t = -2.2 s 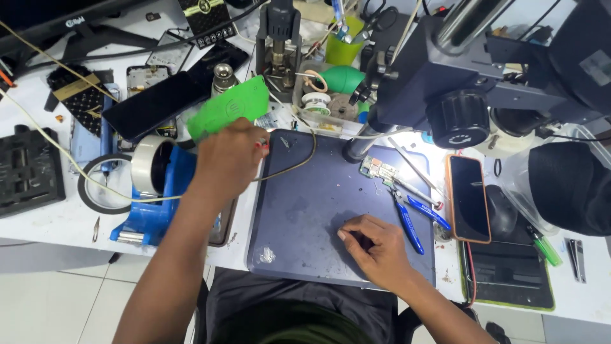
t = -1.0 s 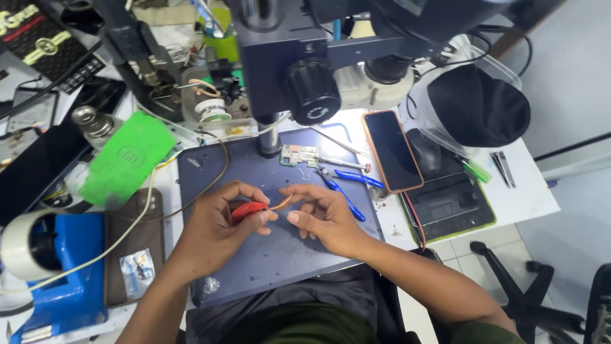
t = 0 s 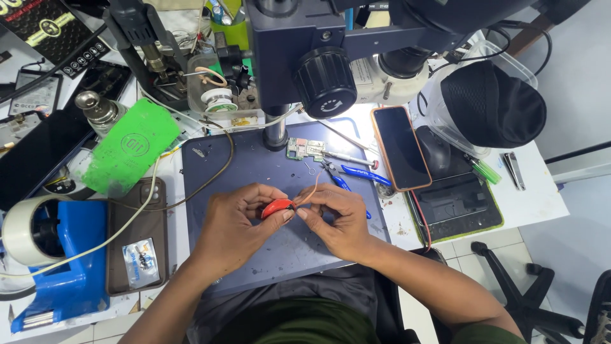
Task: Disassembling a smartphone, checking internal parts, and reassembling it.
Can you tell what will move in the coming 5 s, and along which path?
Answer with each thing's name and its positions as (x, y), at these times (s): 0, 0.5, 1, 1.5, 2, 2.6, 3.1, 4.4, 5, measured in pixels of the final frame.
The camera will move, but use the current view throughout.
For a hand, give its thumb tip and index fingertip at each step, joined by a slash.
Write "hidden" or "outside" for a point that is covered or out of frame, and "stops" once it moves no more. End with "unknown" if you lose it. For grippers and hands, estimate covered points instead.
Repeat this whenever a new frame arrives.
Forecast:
red desoldering wick spool: (277, 206) (280, 210) (279, 209) (272, 200) (279, 200) (279, 198) (279, 199) (249, 183) (123, 181)
left hand: (289, 214)/(287, 200) (289, 215)/(289, 197) (288, 216)/(287, 196) (278, 201)/(286, 189) (279, 202)/(283, 186) (280, 203)/(282, 184) (282, 205)/(286, 184) (233, 201)/(242, 187) (195, 193)/(177, 174)
right hand: (297, 207)/(293, 201) (294, 206)/(292, 201) (293, 205)/(292, 200) (290, 208)/(288, 203) (292, 207)/(294, 213) (292, 206)/(293, 210) (290, 206)/(292, 207) (288, 202)/(284, 188) (287, 204)/(284, 200)

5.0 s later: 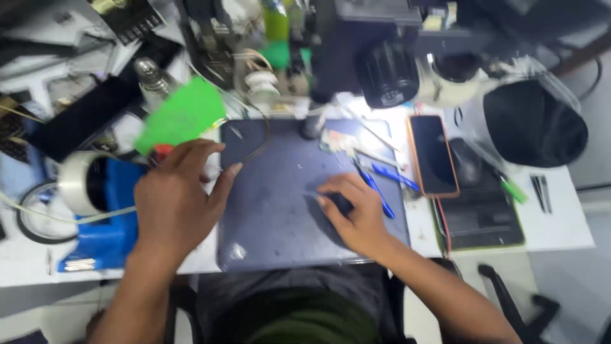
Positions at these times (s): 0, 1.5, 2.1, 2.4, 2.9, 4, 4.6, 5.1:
red desoldering wick spool: (163, 151) (167, 167) stops
phone in orange case: (433, 156) (460, 151) (441, 176) (452, 141) (433, 136) (432, 151) stops
left hand: (236, 171)/(222, 150) (244, 183)/(245, 171) (322, 217)/(319, 203) (307, 204)/(306, 190) (275, 186)/(273, 177) (177, 223)/(181, 224) outside outside
right hand: (322, 195)/(319, 191) (481, 139)/(477, 152) (465, 175)/(471, 189) (458, 146)/(452, 128) (417, 158)/(424, 168) (243, 250)/(241, 234) (283, 244)/(281, 230) (282, 246)/(280, 230)

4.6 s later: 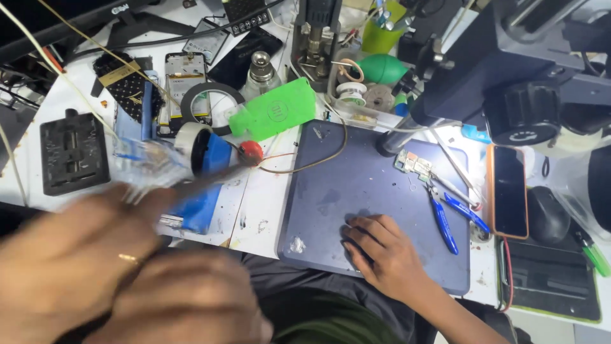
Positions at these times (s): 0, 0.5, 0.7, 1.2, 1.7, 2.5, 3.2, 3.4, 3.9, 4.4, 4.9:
silver smartphone with black screen: (246, 55) (246, 55) (246, 55) (246, 55) (244, 49) (226, 14) (342, 175) (337, 176) (332, 178) (339, 176) (325, 183)
left hand: outside/(265, 338) outside outside (365, 167)/(349, 181) (246, 65)/(223, 34) (232, 36)/(210, 18) (352, 185)/(348, 174) (351, 193)/(346, 175) (347, 196)/(343, 186) (347, 191)/(343, 171) (340, 189)/(323, 161)
right hand: (346, 247)/(346, 233) (345, 248)/(345, 232) (343, 247)/(343, 232) (346, 244)/(344, 230) (360, 248)/(354, 234) (352, 246)/(350, 231) (389, 224)/(376, 194) (389, 222)/(375, 195) (371, 229)/(364, 201) (377, 224)/(375, 205) (379, 238)/(364, 217)

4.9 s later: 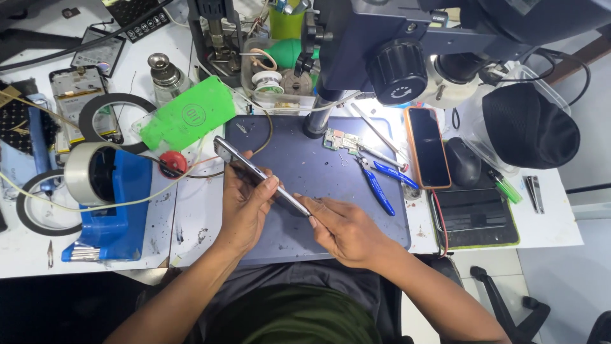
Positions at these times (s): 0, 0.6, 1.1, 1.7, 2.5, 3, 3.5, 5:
silver smartphone with black screen: (263, 177) (260, 179) (258, 185) (260, 189) (268, 200) (278, 205) (285, 214) (303, 224)
left hand: (272, 179)/(251, 156) (276, 179)/(252, 164) (284, 187)/(250, 163) (284, 197)/(257, 156) (293, 214)/(265, 176) (298, 230)/(268, 190) (290, 226)/(273, 194) (284, 235)/(297, 203)
right hand: (315, 218)/(299, 201) (310, 222)/(294, 208) (306, 221)/(294, 217) (290, 207)/(312, 237) (281, 162)/(298, 196) (307, 186)/(291, 196) (324, 216)/(290, 203) (318, 216)/(322, 232)

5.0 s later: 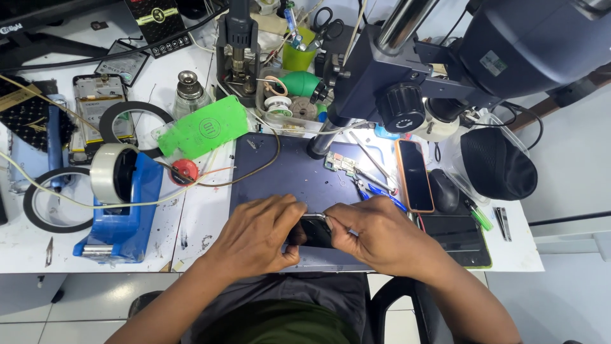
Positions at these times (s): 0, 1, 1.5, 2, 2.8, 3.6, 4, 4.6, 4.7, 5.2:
silver smartphone with black screen: (314, 230) (273, 186) (273, 183) (294, 182) (307, 215) (309, 221) (312, 226) (317, 231) (315, 229) (301, 210)
left hand: (291, 243)/(307, 213) (298, 190)/(265, 149) (300, 198)/(254, 153) (298, 222)/(270, 167) (321, 236)/(303, 191) (320, 237)/(303, 195) (320, 243)/(313, 198) (322, 246)/(324, 199) (323, 245)/(324, 199) (309, 216)/(336, 186)
right hand: (331, 221)/(332, 238) (310, 226)/(308, 219) (302, 219)/(314, 234) (320, 185)/(317, 196) (346, 215)/(319, 203) (348, 217)/(328, 215) (335, 218)/(321, 225) (339, 222)/(335, 238) (339, 222)/(336, 236) (338, 226)/(327, 212)

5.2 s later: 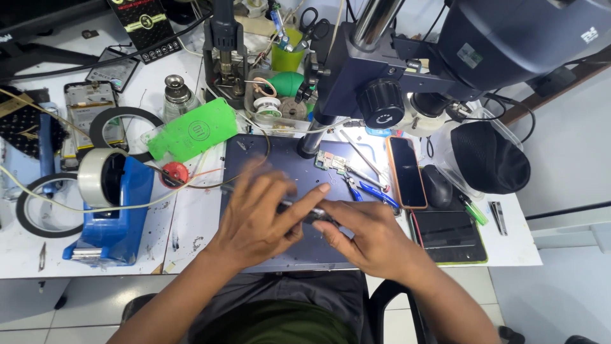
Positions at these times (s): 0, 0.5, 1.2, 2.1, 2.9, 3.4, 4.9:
silver smartphone with black screen: (286, 206) (283, 193) (282, 199) (279, 209) (281, 199) (272, 204) (263, 214)
left hand: (297, 213)/(319, 181) (286, 197)/(250, 146) (292, 206)/(256, 149) (307, 229)/(265, 169) (275, 199)/(246, 157) (250, 190)/(256, 163) (224, 171)/(282, 168)
right hand: (322, 221)/(311, 207) (322, 236)/(312, 212) (319, 237)/(313, 214) (303, 225)/(298, 200) (299, 223)/(293, 193) (280, 243)/(289, 198) (285, 178)/(288, 183)

